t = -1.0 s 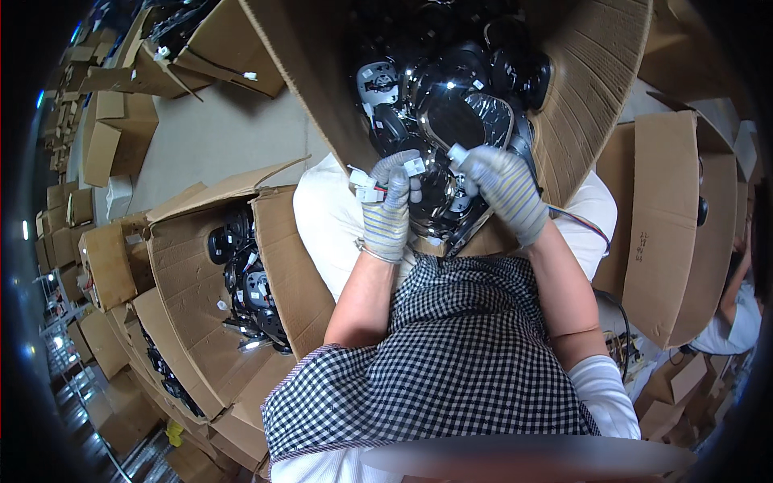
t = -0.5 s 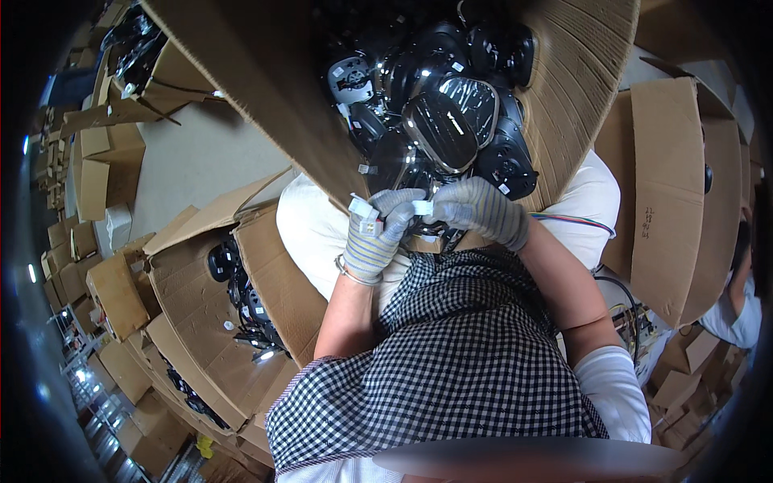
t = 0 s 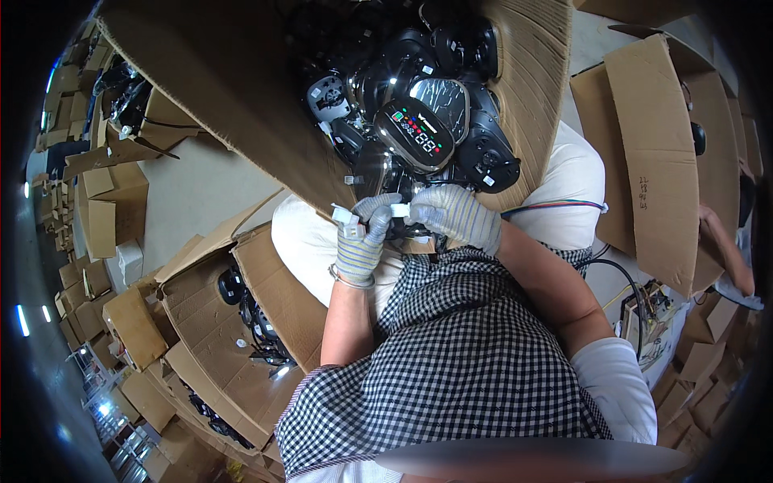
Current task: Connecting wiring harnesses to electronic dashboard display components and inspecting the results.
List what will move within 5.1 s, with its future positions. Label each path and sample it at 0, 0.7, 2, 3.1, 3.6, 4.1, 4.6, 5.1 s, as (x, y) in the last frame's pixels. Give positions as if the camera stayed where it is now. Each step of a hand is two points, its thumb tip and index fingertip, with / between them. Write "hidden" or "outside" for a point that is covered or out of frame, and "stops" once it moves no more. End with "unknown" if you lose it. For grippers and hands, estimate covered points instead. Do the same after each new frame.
white test connector with multicolored wires: (401, 210) hidden (446, 215) (435, 267) (451, 193) (414, 131) (438, 212) (465, 194)
bunch of black dashboard displays with cables: (414, 135) (202, 300) hidden hidden hidden hidden hidden hidden
black dashboard display with cable: hidden (432, 171) (449, 209) (444, 210) (447, 218) (465, 215) (474, 214) (483, 213)
left hand: (388, 208)/(392, 199) (147, 439)/(153, 433) (410, 232)/(411, 214) (425, 263)/(428, 257) (408, 259)/(414, 260) (410, 240)/(422, 225) (372, 195)/(385, 160) (442, 204)/(459, 191)
right hand: (412, 214)/(412, 220) (446, 185)/(456, 187) (453, 229)/(445, 237) (447, 273)/(449, 270) (455, 203)/(457, 205) (420, 143)/(415, 147) (451, 220)/(436, 212) (474, 204)/(483, 204)

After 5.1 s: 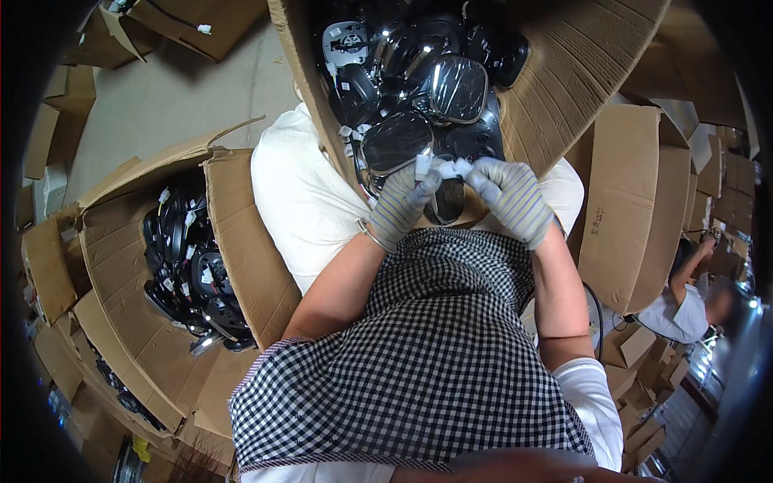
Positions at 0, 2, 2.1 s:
left hand: (440, 171)/(450, 167) (433, 167)/(445, 156) (432, 165)/(439, 148)
right hand: (472, 177)/(474, 182) (461, 124)/(459, 123) (460, 131)/(459, 130)

